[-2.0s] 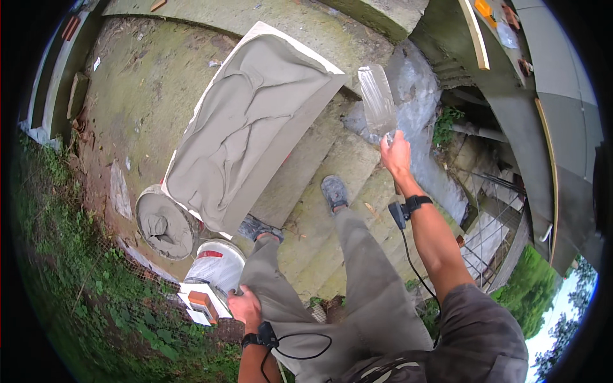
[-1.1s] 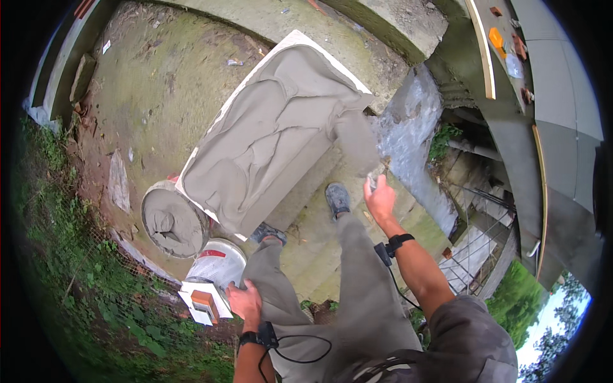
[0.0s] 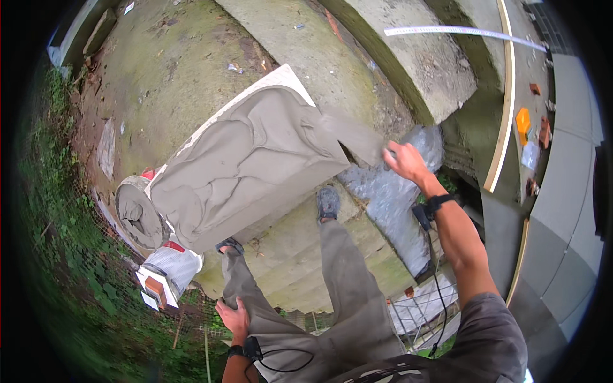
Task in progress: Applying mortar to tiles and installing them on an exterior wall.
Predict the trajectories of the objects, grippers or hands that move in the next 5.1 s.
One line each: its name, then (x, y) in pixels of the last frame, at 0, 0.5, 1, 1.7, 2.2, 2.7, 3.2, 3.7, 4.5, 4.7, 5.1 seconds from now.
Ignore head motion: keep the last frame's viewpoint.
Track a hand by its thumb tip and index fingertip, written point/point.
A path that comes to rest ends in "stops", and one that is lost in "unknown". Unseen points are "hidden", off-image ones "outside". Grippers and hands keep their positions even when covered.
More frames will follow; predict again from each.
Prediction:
steel trowel with wooden handle: (359, 141) (326, 99) (268, 108) (299, 49) (204, 151) (169, 170) (241, 75) (171, 148) (192, 231) (203, 260) (217, 239)
left hand: (238, 298)/(221, 299) (258, 297)/(236, 298) (238, 294)/(223, 298) (212, 288)/(201, 290) (210, 292)/(202, 294) (206, 293)/(200, 294) (207, 296)/(200, 297) (209, 298)/(205, 299) (224, 306)/(222, 309) (231, 308)/(230, 311) (237, 310)/(235, 313)
right hand: (384, 153)/(392, 154) (357, 110)/(366, 108) (295, 91)/(306, 88) (329, 60)/(332, 61) (218, 140)/(231, 131) (184, 175)/(190, 167) (258, 83)/(269, 78) (184, 150)/(190, 143) (197, 225)/(200, 216) (208, 255)/(211, 248) (239, 256)/(243, 249)

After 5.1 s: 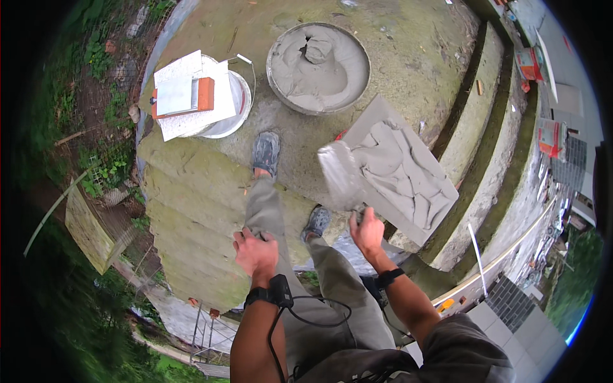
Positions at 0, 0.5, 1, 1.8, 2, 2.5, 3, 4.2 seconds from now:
steel trowel with wooden handle: (345, 182) (322, 201) (393, 271) outside outside outside outside hidden
left hand: (263, 236)/(248, 233) (263, 232)/(248, 226) (269, 209)/(252, 195) (343, 217)/(337, 220) (352, 230)/(350, 221) (388, 313)/(389, 305) (397, 329)/(399, 321) (392, 374)/(397, 369)
right hand: (351, 215)/(361, 216) (333, 230)/(341, 229) (381, 297)/(387, 295) outside outside outside outside outside

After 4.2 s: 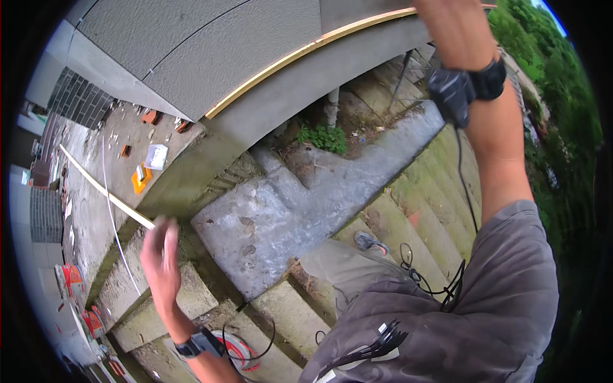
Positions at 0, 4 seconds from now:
left hand: (172, 231)/(167, 219) (412, 88)/(384, 89)

